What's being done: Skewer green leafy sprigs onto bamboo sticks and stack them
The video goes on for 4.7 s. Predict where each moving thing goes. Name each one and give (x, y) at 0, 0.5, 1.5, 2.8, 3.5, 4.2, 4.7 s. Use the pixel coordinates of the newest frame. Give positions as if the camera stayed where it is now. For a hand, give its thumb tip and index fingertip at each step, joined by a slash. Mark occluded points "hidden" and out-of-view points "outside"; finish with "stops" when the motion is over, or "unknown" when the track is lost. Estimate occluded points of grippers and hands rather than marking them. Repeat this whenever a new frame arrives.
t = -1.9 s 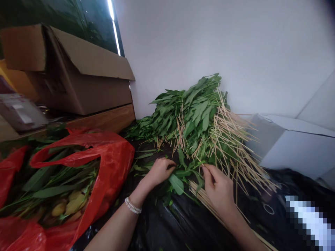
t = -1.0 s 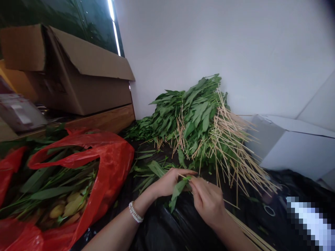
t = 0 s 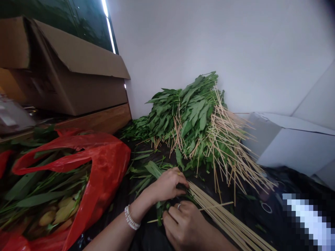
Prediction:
bamboo skewer with leafy sprigs: (160, 220) (162, 211) (190, 171) (190, 169) (188, 170) stops
green leafy sprig: hidden (177, 182) (176, 178) (175, 171) (174, 174) stops
left hand: (189, 195)/(192, 190) (185, 174)/(186, 174) (183, 171)/(183, 171) (177, 163)/(180, 159) (177, 162)/(179, 159) (177, 162)/(178, 159) (178, 165)/(179, 162)
right hand: (169, 225)/(169, 226) (171, 217)/(170, 217) (195, 177)/(192, 169) (197, 176)/(192, 170) (196, 179)/(189, 169) stops

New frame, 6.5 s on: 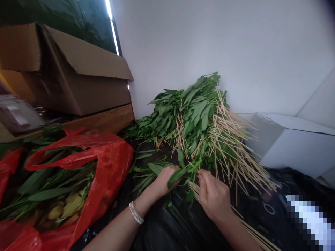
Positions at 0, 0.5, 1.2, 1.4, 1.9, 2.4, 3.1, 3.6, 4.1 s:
bamboo skewer with leafy sprigs: (196, 169) (191, 170) (190, 169) stops
green leafy sprig: (182, 174) (175, 169) hidden hidden hidden hidden hidden hidden hidden
green leafy sprig: hidden (172, 160) (175, 167) (175, 167) (176, 171) stops
left hand: (182, 177)/(183, 179) (177, 158)/(178, 158) (180, 161)/(181, 161) (180, 160)/(181, 162) (182, 162)/(181, 167) (181, 163)/(182, 167) (181, 166)/(180, 169) (182, 164)/(181, 162) (182, 166)/(181, 165)

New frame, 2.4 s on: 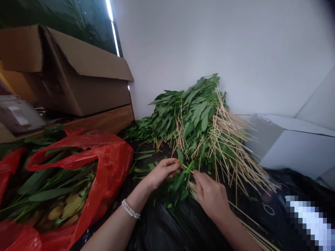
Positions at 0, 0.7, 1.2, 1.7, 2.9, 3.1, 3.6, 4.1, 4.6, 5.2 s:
bamboo skewer with leafy sprigs: (188, 170) (188, 171) (188, 170) (188, 171) (199, 166) (208, 166) (195, 168) (189, 171) stops
green leafy sprig: (175, 172) (175, 174) (176, 173) (176, 174) (185, 168) hidden hidden hidden hidden hidden
green leafy sprig: hidden hidden hidden hidden hidden hidden hidden (174, 157) (175, 169) (176, 170)
left hand: (182, 164)/(183, 168) (181, 166)/(180, 170) (182, 164)/(181, 162) (182, 167)/(181, 166) (171, 153)/(175, 158) (171, 156)/(173, 158) (177, 169)/(180, 167) (174, 160)/(175, 158) (178, 162)/(178, 160) (179, 162)/(180, 162)
right hand: (199, 179)/(192, 171) (198, 180)/(190, 172) (199, 179)/(191, 171) (197, 180)/(190, 173) (206, 176)/(201, 170) (212, 176)/(208, 170) (202, 178)/(198, 173) (197, 179)/(194, 179) stops

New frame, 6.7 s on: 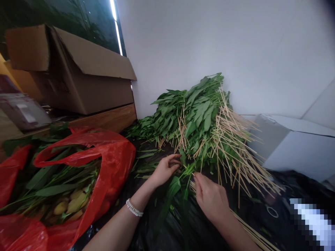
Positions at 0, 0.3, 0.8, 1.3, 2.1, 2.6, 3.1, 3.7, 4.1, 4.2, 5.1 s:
green leafy sprig: (178, 167) (178, 166) (178, 168) (180, 170) (178, 171) (178, 171) (178, 171) (179, 173) (179, 174) (179, 174) (176, 182)
left hand: (182, 166)/(182, 156) (183, 168)/(181, 155) (183, 164)/(183, 161) (183, 166)/(186, 161) (182, 164)/(183, 161) (182, 164)/(182, 163) (183, 164)/(182, 163) (184, 166)/(182, 164) (184, 168)/(183, 166) (184, 168)/(183, 167) (185, 167)/(185, 164)

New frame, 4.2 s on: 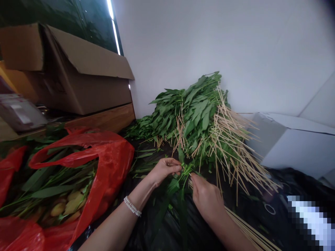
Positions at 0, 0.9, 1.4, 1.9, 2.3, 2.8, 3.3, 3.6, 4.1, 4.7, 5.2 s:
bamboo skewer with leafy sprigs: (187, 171) (186, 168) (186, 172) (186, 172) (187, 172) (187, 171) (226, 167) (208, 175) (192, 169) (190, 169) (190, 170)
green leafy sprig: (177, 174) (174, 181) (175, 184) (174, 185) (174, 185) (173, 187) hidden hidden hidden hidden hidden
left hand: (183, 168)/(181, 166) (184, 166)/(183, 164) (188, 173)/(188, 172) (185, 171)/(185, 170) (179, 160)/(181, 159) (181, 159)/(186, 164) (180, 164)/(183, 164) (183, 179)/(185, 175) (179, 163)/(180, 161) (175, 157)/(175, 155) (176, 158)/(177, 156)
right hand: (196, 181)/(190, 175) (195, 179)/(190, 171) (193, 180)/(187, 177) (194, 181)/(189, 180) (195, 180)/(189, 180) (195, 179)/(189, 177) (227, 175)/(222, 174) (212, 183)/(207, 178) (199, 179)/(195, 178) stops

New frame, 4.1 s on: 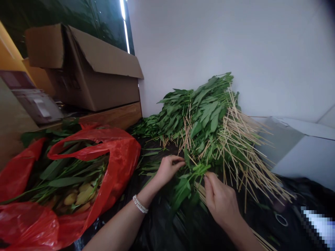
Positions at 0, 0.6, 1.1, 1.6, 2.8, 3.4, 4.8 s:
bamboo skewer with leafy sprigs: (200, 171) (197, 171) (197, 171) (195, 172) (176, 200) (182, 187) (195, 172)
left hand: (186, 163)/(187, 161) (183, 157)/(183, 155) (184, 159)/(184, 157) (184, 162)/(184, 160) (177, 167)/(182, 163) (181, 161)/(180, 158) (183, 157)/(184, 156)
right hand: (207, 181)/(203, 180) (205, 181)/(201, 179) (205, 182)/(200, 180) (205, 184)/(199, 181) (186, 208)/(184, 212) (192, 197)/(190, 203) (202, 181)/(198, 182)

